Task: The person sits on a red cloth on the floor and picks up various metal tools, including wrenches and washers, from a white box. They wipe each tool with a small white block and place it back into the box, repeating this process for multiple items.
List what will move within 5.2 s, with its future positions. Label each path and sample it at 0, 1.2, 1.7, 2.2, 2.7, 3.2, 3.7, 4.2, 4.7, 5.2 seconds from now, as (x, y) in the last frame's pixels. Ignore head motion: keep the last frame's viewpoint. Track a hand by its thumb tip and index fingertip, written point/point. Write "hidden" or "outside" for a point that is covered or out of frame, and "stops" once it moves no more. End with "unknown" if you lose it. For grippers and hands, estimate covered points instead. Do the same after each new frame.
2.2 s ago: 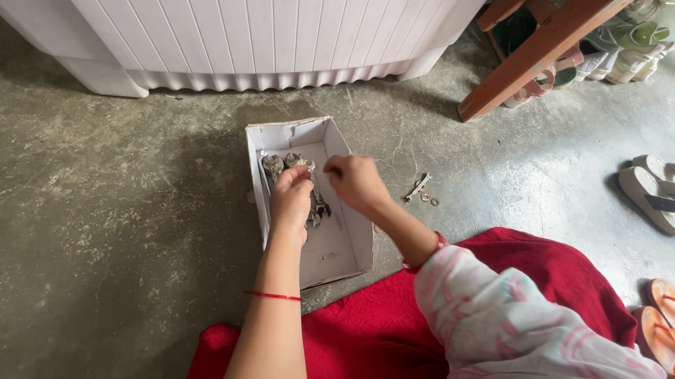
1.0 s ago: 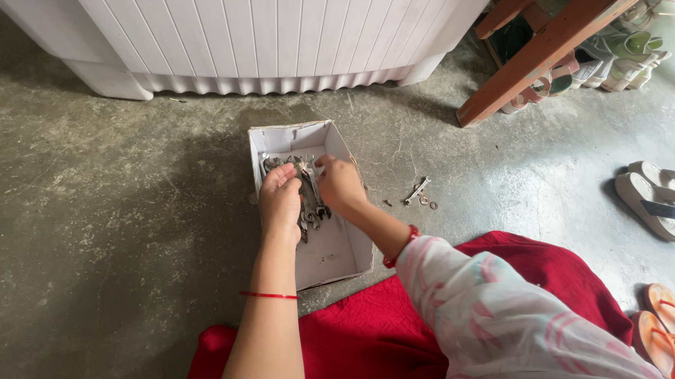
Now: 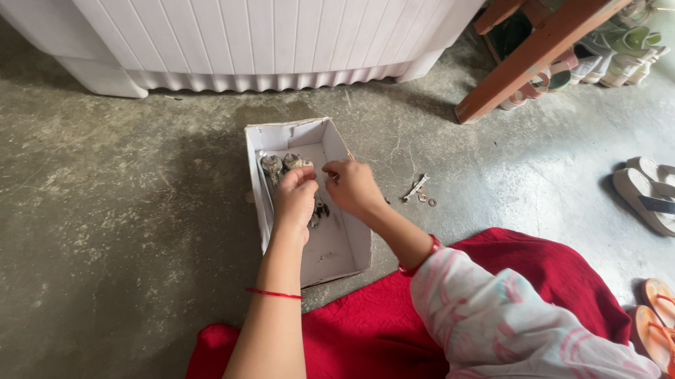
small silver wrench: (416, 187) (333, 178) (312, 174) hidden hidden hidden hidden hidden hidden hidden
large dark hex bolt: hidden hidden hidden hidden hidden (402, 201) (345, 192) (331, 249) stops
slim silver wrench: hidden hidden hidden hidden hidden (370, 213) hidden hidden hidden (370, 197)
left hand: (314, 183)/(314, 168) (294, 183)/(290, 167) (295, 180)/(290, 163) (316, 191)/(313, 176) (318, 205)/(315, 188) (309, 212)/(303, 192) (292, 210)/(284, 188) (307, 191)/(302, 174) (324, 197)/(322, 180) (313, 195)/(309, 177)
right hand: (330, 178)/(326, 169) (330, 168)/(330, 158) (314, 180)/(316, 171) (370, 184)/(362, 179) (370, 218)/(367, 201) (398, 206)/(390, 190) (338, 203)/(329, 185) (327, 217)/(322, 218) (370, 206)/(376, 203) (375, 214)/(379, 204)

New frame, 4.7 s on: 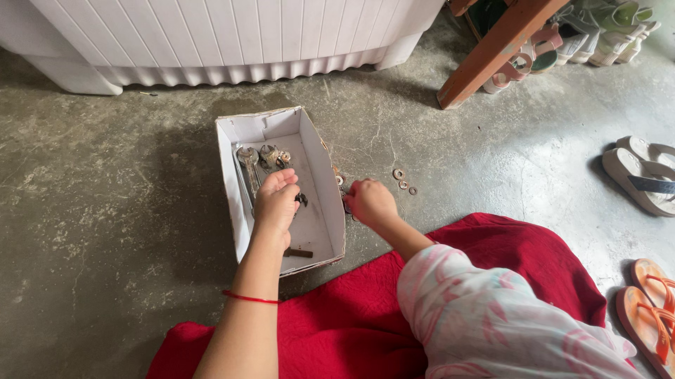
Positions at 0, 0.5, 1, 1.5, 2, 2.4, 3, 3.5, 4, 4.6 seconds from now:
slim silver wrench: hidden (348, 188) (295, 161) (298, 163) (309, 176) stops
rusty bolt: (361, 202) (361, 202) (361, 202) (361, 202) (364, 203) (366, 203) (369, 203) (298, 222) hidden hidden
left hand: (295, 189)/(294, 173) (284, 187)/(280, 170) (247, 173)/(241, 156) (258, 175)/(252, 157) (284, 183)/(282, 167) (300, 193)/(300, 177) (293, 195)/(291, 180) (273, 182)/(269, 166) (277, 178)/(274, 163) (281, 182)/(277, 166)
right hand: (346, 197)/(353, 194) (352, 205)/(357, 195) (304, 182)/(301, 165) (299, 182)/(299, 180) (325, 168)/(316, 166) (370, 204)/(369, 193) (372, 208)/(369, 200) (303, 229)/(297, 222) (309, 248)/(305, 253) (301, 229)/(292, 223)

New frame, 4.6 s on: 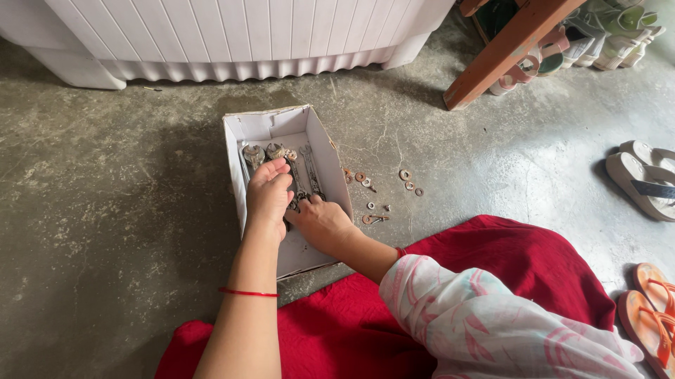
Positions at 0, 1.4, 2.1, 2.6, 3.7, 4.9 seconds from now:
left hand: (288, 177)/(284, 161) (309, 189)/(307, 174) (303, 184)/(300, 168) (312, 191)/(311, 176) (300, 183)/(299, 166) (299, 184)/(298, 167)
right hand: (306, 225)/(297, 219) (383, 218)/(373, 211) (339, 203)/(338, 195) (372, 181)/(367, 179) (329, 206)/(326, 202) (339, 197)/(335, 168)

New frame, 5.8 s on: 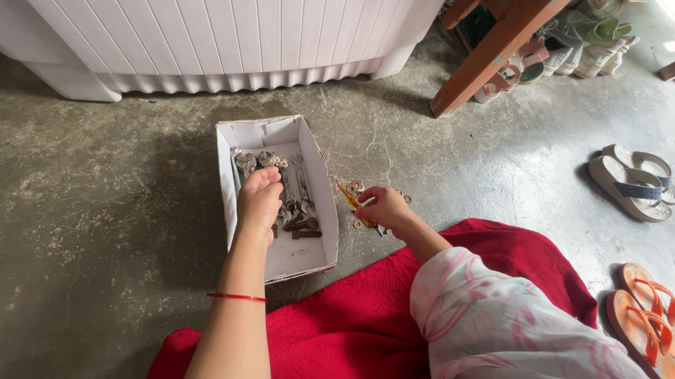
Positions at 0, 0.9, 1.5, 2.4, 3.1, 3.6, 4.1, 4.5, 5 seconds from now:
yellow-handled screwdriver: (358, 207) (304, 169) (307, 185) stops
long thin rusty bolt: hidden (371, 218) (363, 216) (304, 240) stops
left hand: (280, 186)/(278, 170) (292, 187)/(291, 172) (291, 190)/(291, 174) (292, 190)/(291, 175) (291, 195)/(292, 179) (300, 194)/(300, 179) (307, 197)/(306, 184) stops
right hand: (358, 213)/(361, 202) (308, 194)/(305, 189) (372, 221)/(366, 211) (314, 237)/(305, 237) (367, 227)/(358, 215) (323, 249)/(310, 246) (381, 209)/(375, 204) (373, 214)/(370, 209) (368, 212)/(365, 210)

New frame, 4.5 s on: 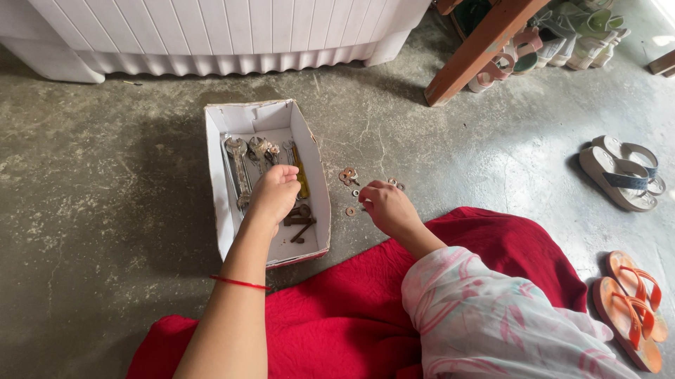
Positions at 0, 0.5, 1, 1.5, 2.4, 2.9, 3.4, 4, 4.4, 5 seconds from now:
small copper washer: (350, 212) (350, 212) (350, 212) (350, 212) (350, 212) (350, 212) (350, 212) (349, 212) (332, 208) hidden
left hand: (296, 185)/(295, 171) (297, 184)/(297, 170) (297, 192)/(297, 178) (294, 194)/(295, 178) (292, 193)/(292, 177) (291, 193)/(293, 178) (293, 192)/(292, 179) (293, 194)/(293, 179) (292, 193)/(292, 177) (306, 200)/(307, 187)
right hand: (365, 205)/(362, 200) (360, 202)/(357, 200) (322, 227)/(314, 224) (376, 221)/(382, 218) (352, 198)/(353, 195) (381, 214)/(381, 214) (314, 221)/(313, 215) (353, 218)/(352, 207) (335, 209)/(338, 204) (400, 179)/(396, 175)

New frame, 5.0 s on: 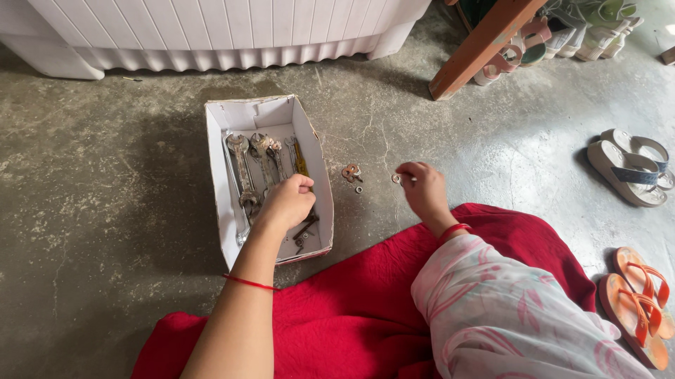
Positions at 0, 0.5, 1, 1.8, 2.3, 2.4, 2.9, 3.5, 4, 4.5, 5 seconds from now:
small pale washer: (397, 178) (383, 186) hidden hidden hidden hidden hidden hidden hidden hidden hidden
wide rusty washer: (350, 168) (350, 168) (350, 168) (350, 168) (350, 168) (350, 168) (349, 170) (348, 171) (309, 197) (283, 242) (283, 242)
left hand: (309, 196)/(309, 183) (309, 195)/(310, 183) (302, 191)/(302, 177) (302, 190)/(302, 178) (301, 191)/(300, 177) (299, 191)/(299, 177) (296, 190)/(294, 177) stops
right hand: (404, 174)/(400, 170) (387, 192)/(383, 183) (381, 192)/(385, 184) (386, 192)/(386, 186) (390, 198)/(395, 193) (378, 195)/(383, 189) (339, 188)/(335, 181) (350, 174)/(349, 168) (313, 201)/(314, 191) (365, 174)/(362, 168) (357, 178)/(355, 172)

